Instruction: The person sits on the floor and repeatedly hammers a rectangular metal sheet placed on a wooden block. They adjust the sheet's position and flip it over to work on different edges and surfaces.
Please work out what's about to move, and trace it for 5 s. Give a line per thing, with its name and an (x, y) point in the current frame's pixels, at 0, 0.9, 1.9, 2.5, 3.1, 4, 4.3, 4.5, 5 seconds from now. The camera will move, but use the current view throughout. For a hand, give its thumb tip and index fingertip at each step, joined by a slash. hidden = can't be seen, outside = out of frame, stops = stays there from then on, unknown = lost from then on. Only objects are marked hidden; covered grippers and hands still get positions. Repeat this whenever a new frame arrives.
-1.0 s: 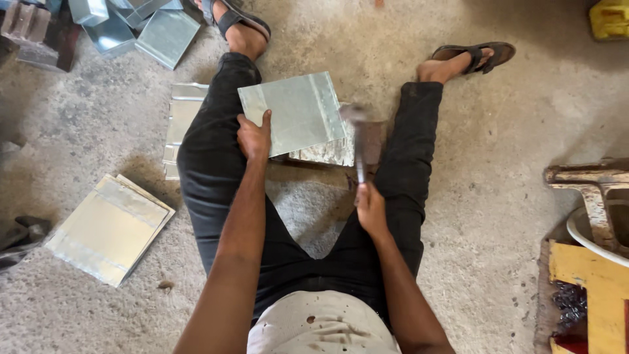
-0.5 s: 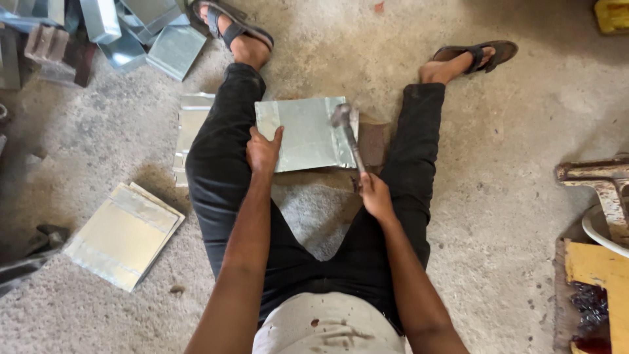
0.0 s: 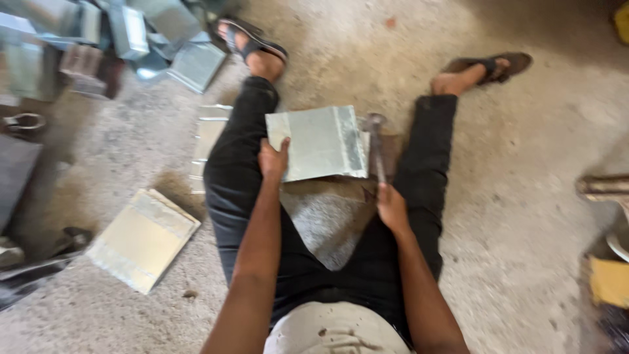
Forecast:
metal hammer: (378, 148) (383, 154) (377, 154) (371, 150) (366, 137) (344, 130) (342, 123) (344, 125) (349, 136)
creased rectangular metal sheet: (316, 144) (230, 109) (139, 232) (139, 232) (139, 232) (139, 232) hidden hidden hidden
creased rectangular metal sheet: (210, 146) (210, 146) (210, 146) (219, 132) (187, 138) outside outside outside outside
left hand: (289, 140)/(272, 144) (194, 162)/(187, 162) (198, 193)/(166, 185) (223, 151)/(197, 154) (190, 171)/(186, 160) (147, 319)/(142, 310) (196, 352)/(192, 343) outside (236, 282)/(224, 287)
right hand: (382, 183)/(380, 196) (386, 196)/(393, 205) (371, 196)/(381, 201) (367, 185)/(377, 181) (357, 173)/(359, 177) (335, 159)/(343, 155) (336, 156)/(339, 151) (337, 157)/(342, 149) (341, 165)/(338, 170)

